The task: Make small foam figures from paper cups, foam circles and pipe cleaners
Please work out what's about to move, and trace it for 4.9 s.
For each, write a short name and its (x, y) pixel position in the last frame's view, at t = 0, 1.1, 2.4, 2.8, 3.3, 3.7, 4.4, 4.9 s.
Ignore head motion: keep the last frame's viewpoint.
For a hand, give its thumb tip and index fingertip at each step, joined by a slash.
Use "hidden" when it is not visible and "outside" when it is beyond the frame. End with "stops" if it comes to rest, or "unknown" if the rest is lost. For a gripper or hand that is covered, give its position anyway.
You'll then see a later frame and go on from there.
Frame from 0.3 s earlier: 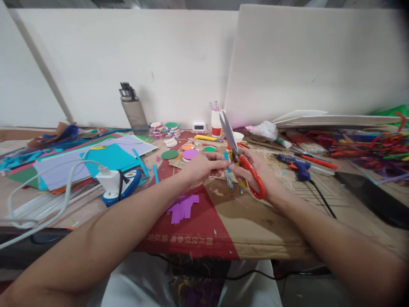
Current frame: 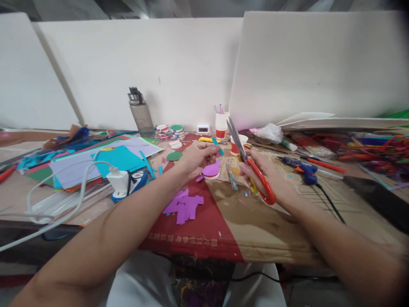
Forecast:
red and yellow handled scissors: (247, 163) (244, 175) stops
short teal foam strip: (218, 147) (207, 140) stops
left hand: (224, 149)/(217, 151) (210, 139)/(208, 140) (208, 138)/(207, 140) (207, 138)/(208, 138) (208, 139)/(207, 140) stops
right hand: (235, 168)/(237, 163) (232, 183)/(238, 184) (231, 182)/(240, 186) (233, 181)/(243, 186) (232, 182)/(243, 187) (234, 182)/(242, 187) stops

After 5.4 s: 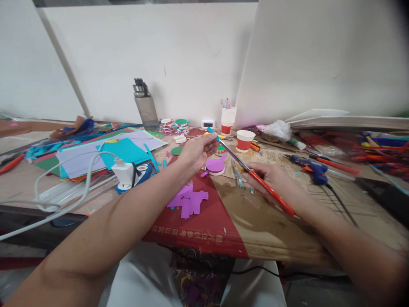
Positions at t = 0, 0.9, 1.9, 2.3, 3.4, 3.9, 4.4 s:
red and yellow handled scissors: (252, 173) (264, 166) (260, 175) (258, 177) (259, 171) (261, 171) (258, 173)
short teal foam strip: (213, 133) (220, 145) (217, 160) (216, 161) (215, 160) (204, 159) (193, 153)
left hand: (215, 135)/(215, 136) (222, 147)/(220, 147) (217, 163)/(216, 160) (216, 164)/(214, 160) (217, 163)/(210, 157) (204, 163)/(199, 161) (192, 161)/(188, 158)
right hand: (244, 177)/(246, 183) (250, 171)/(254, 173) (248, 185)/(254, 187) (247, 186)/(251, 187) (246, 177)/(253, 183) (256, 173)/(257, 169) (252, 175)/(258, 171)

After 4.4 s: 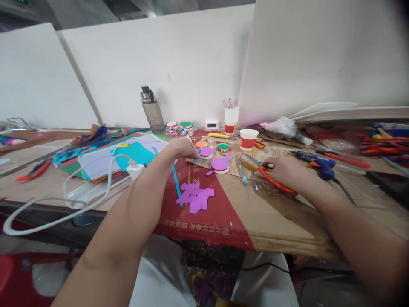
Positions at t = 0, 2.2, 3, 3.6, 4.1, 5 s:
red and yellow handled scissors: (262, 170) (287, 124) stops
short teal foam strip: (198, 153) (192, 158) stops
long teal foam strip: (177, 182) (177, 182) (178, 185) (181, 187) (228, 126) (218, 154)
left hand: (198, 160)/(194, 158) (265, 211)/(249, 190) (267, 203)/(241, 193) unknown
right hand: (257, 172)/(263, 168) (185, 167)/(181, 174) (171, 180)/(173, 183) (175, 172)/(174, 176) (219, 132)/(221, 133) (223, 157)/(217, 157)

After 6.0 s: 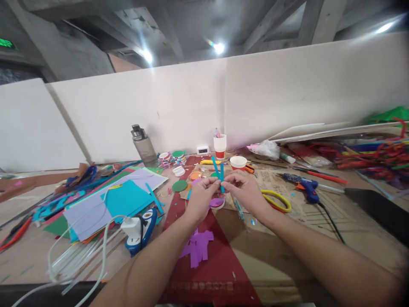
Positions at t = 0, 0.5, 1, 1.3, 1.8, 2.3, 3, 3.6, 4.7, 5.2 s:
red and yellow handled scissors: (268, 198) (268, 198) (268, 198) (268, 198) (268, 198) (268, 198) (268, 198) (268, 198) (268, 198) (251, 202)
long teal foam strip: (219, 173) (223, 174) (229, 176) (231, 178) (233, 182) (232, 182) (220, 173) (213, 180) (208, 180) (210, 183)
left hand: (224, 181)/(223, 184) (234, 187)/(230, 189) (232, 189)/(232, 195) (236, 191)/(233, 196) (235, 192)/(234, 201) (234, 192)/(232, 200) (213, 174)/(213, 177) (212, 171)/(208, 172) (205, 170)/(205, 171) (209, 172)/(208, 174)

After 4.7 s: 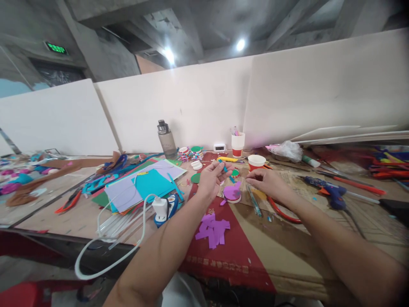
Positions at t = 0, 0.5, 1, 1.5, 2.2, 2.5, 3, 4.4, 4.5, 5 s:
red and yellow handled scissors: (273, 201) (272, 195) (267, 175) (260, 184) (264, 187) (264, 187) (263, 189) (276, 193) (277, 194) (290, 199)
long teal foam strip: (227, 172) (230, 174) (227, 174) (225, 176) (226, 177) (227, 176) (226, 175) (233, 182) (234, 180) (231, 165)
left hand: (225, 162)/(225, 164) (229, 164)/(228, 166) (229, 164)/(227, 168) (229, 168)/(229, 171) (230, 171)/(228, 174) (232, 173)/(229, 177) (233, 174)/(229, 178) (235, 169)/(234, 172) (235, 168)/(235, 170) (230, 151)/(229, 152)
right hand: (246, 180)/(245, 183) (282, 199)/(276, 197) (264, 186)/(256, 173) (256, 190)/(266, 200) (261, 195)/(268, 204) (260, 194)/(270, 207) (258, 196)/(270, 210) (277, 198)/(272, 193) (272, 194)/(270, 190) (248, 203)/(244, 199)

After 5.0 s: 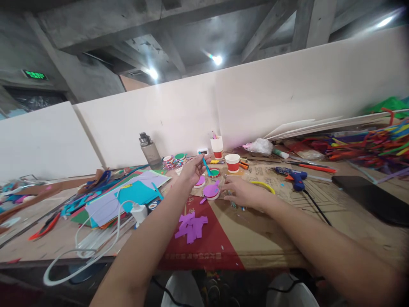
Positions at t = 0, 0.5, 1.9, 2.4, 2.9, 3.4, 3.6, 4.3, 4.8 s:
long teal foam strip: (206, 166) (201, 169) (197, 168) (204, 173) (210, 180) (215, 182) (214, 180) (219, 175) (220, 175)
round purple foam figure: (212, 191) (211, 192) (202, 189) (215, 193) (213, 197) stops
left hand: (203, 154)/(204, 155) (197, 158)/(198, 158) (194, 161)/(195, 161) (201, 162)/(203, 163) (211, 169)/(211, 170) (219, 171)/(216, 173) (219, 170)/(215, 174) (222, 171)/(222, 173) (223, 171)/(223, 172)
right hand: (224, 199)/(221, 196) (216, 198)/(216, 182) (210, 203)/(205, 172) (217, 200)/(214, 182) (220, 182)/(213, 170) (217, 183)/(210, 184) (216, 184)/(213, 187) (220, 176)/(219, 178) (222, 174)/(220, 176)

